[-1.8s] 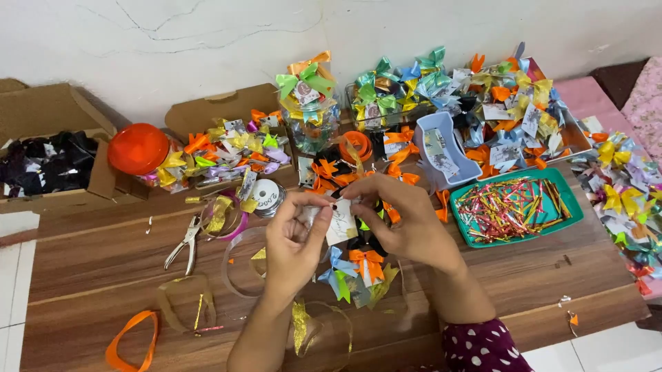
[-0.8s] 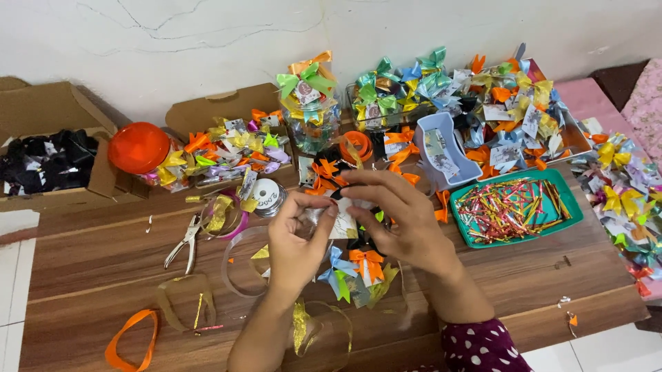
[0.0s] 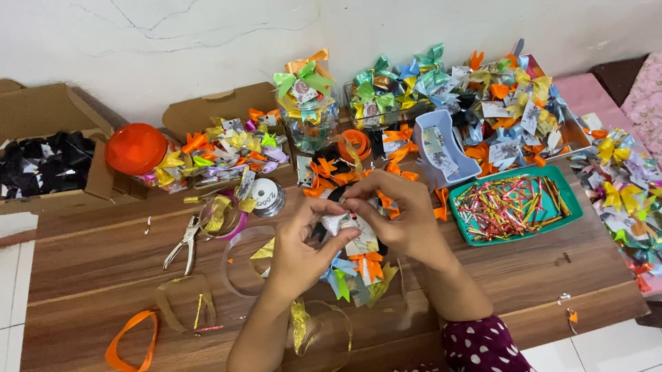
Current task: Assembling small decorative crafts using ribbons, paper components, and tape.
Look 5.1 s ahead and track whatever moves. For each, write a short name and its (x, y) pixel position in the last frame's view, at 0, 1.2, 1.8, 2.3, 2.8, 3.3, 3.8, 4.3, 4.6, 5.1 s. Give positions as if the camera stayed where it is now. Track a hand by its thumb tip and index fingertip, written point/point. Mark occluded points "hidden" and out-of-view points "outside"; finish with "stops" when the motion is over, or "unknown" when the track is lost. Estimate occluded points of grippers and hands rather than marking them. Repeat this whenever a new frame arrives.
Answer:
white ribbon bow with paper tag: (350, 227) (343, 220) (346, 220) (351, 217) (353, 214) (346, 217) (360, 218) (355, 213) (350, 211) (338, 198)
left hand: (355, 232)/(339, 213) (342, 217)/(337, 208) (338, 215)/(337, 203) (333, 213)/(339, 202) (347, 214)/(343, 203) (336, 211)/(327, 208) (338, 215)/(342, 207) (344, 217)/(339, 209) (339, 213)/(334, 199) (320, 206)/(310, 190)
right hand: (348, 200)/(344, 197) (351, 193)/(346, 200) (350, 202)/(355, 192) (355, 192)/(352, 177) (354, 189)/(353, 182) (359, 204)/(349, 199) (361, 198)/(363, 188) (353, 188)/(347, 188) (348, 186)/(345, 186) (351, 218)/(359, 135)

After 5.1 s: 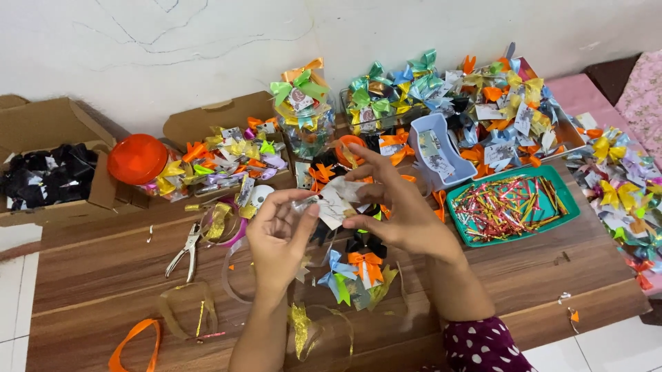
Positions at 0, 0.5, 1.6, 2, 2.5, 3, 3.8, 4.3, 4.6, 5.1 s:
white ribbon bow with paper tag: (333, 202) (327, 185) (523, 71) hidden hidden hidden hidden hidden hidden hidden
black satin ribbon: (322, 228) (322, 228) (322, 228) (322, 228) (322, 228) (338, 213) (319, 247) (307, 227) (320, 252) (289, 249)
left hand: (316, 210)/(306, 195) (324, 199)/(313, 179) (248, 209)/(236, 194) (249, 212)/(241, 196) (221, 215)/(215, 201) (226, 214)/(229, 212) (349, 239)/(345, 236) (306, 233)/(324, 253) (326, 255)/(332, 259) (305, 225)/(299, 228)
right hand: (346, 221)/(352, 140) (344, 202)/(359, 135) (530, 83)/(535, 77) (500, 77)/(490, 76) (434, 120)/(427, 107) (365, 194)/(354, 187) (343, 215)/(353, 151) (380, 194)/(387, 174) (346, 226)/(318, 202) (344, 206)/(334, 165)

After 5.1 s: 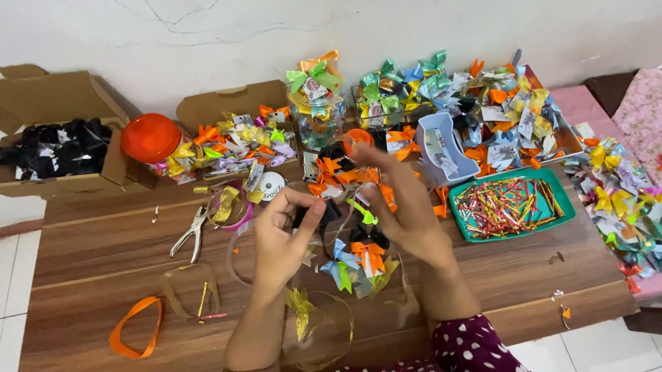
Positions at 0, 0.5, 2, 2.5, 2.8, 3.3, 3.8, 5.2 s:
black satin ribbon: (319, 213) (333, 209) (345, 159) (343, 166) (341, 173) (325, 183) (340, 177) (343, 183)
left hand: (321, 205)/(314, 209) (302, 203)/(300, 209) (336, 194)/(331, 194) (324, 192)/(317, 191) (332, 194)/(324, 193) (332, 197)/(320, 193) (352, 209)/(338, 192) (345, 206)/(346, 190)
right hand: (361, 187)/(355, 147) (353, 221)/(330, 178) (346, 189)/(355, 161) (353, 190)/(354, 183) (349, 182)/(354, 186) (346, 203)/(348, 163) (355, 195)/(360, 152) (366, 183)/(363, 149)

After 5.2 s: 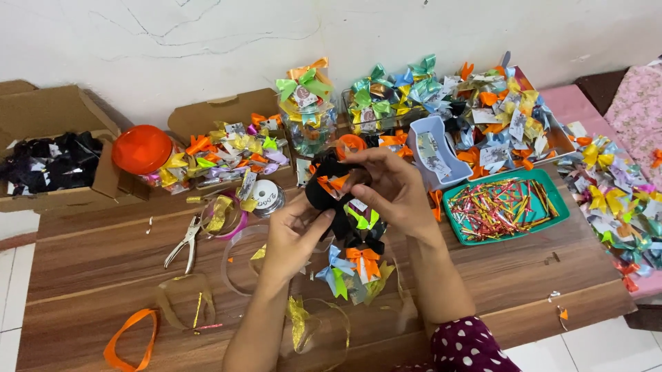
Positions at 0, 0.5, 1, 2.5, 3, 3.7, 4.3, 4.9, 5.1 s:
black satin ribbon: (328, 191) (337, 194) (332, 189) (337, 217) (332, 216) (330, 209) (333, 201) (334, 201) (333, 207)
left hand: (334, 212)/(335, 196) (339, 216)/(343, 207) (337, 213)/(340, 202) (328, 211)/(334, 196) (341, 218)/(343, 195) (347, 213)/(345, 209) (336, 206)/(340, 199) (336, 211)/(326, 193) (343, 214)/(335, 193)
right hand: (354, 188)/(350, 154) (345, 196)/(347, 171) (362, 176)/(349, 160) (336, 218)/(327, 200) (340, 208)/(341, 199) (336, 200)/(332, 199) (340, 208)/(339, 199) (349, 199)/(336, 202) (350, 203)/(340, 207)

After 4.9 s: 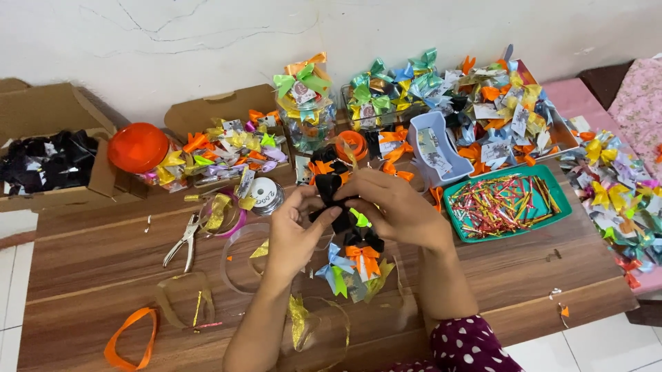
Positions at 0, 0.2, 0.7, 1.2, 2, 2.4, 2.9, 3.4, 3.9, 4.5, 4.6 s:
black satin ribbon: (331, 200) (331, 206) (332, 212) (340, 211) (341, 214) (338, 214) (338, 222) (333, 212) (332, 202) stops
left hand: (334, 210)/(324, 192) (341, 213)/(332, 192) (344, 213)/(338, 200) (343, 216)/(336, 195) (346, 216)/(343, 202) (341, 215)/(338, 204) (344, 223)/(337, 207) (345, 210)/(338, 201) (330, 199)/(323, 193) (336, 204)/(330, 196) (338, 206)/(331, 196)
right hand: (346, 199)/(333, 202) (347, 203)/(337, 207) (350, 207)/(342, 207) (350, 209)/(339, 212) (354, 206)/(344, 211) (351, 207)/(340, 212) (351, 214)/(347, 221) (351, 204)/(346, 212) (351, 235)/(340, 158) (340, 209)/(332, 190) (341, 210)/(332, 198)

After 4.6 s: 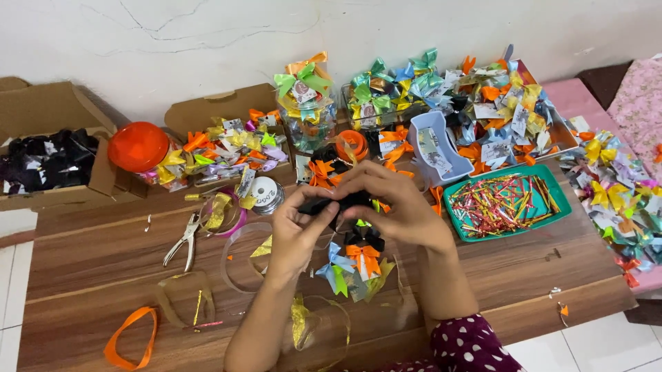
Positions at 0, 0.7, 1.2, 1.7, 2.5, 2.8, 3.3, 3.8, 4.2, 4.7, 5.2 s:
black satin ribbon: (335, 204) (335, 206) (335, 204) (338, 205) (329, 194) (329, 191) (326, 192) (334, 192) (339, 202) (342, 212) (341, 218)
metallic twist tie: hidden hidden hidden hidden hidden hidden hidden (501, 140) (366, 193) (357, 195) (350, 196)
left hand: (339, 205)/(333, 195) (343, 215)/(330, 203) (338, 206)/(331, 201) (350, 216)/(334, 202) (332, 203)/(323, 194) (334, 203)/(324, 193) (331, 203)/(320, 191) (331, 198)/(327, 194) (345, 208)/(340, 195) (359, 228)/(350, 203) (358, 227)/(352, 212)
right hand: (342, 209)/(334, 197) (346, 197)/(340, 197) (345, 197)/(337, 197) (357, 203)/(339, 185) (500, 197)/(519, 196) (498, 204)/(512, 204) (540, 195)/(533, 176) (514, 129)/(515, 134) (371, 195)/(372, 171) (362, 200)/(363, 188) (353, 199)/(351, 193)

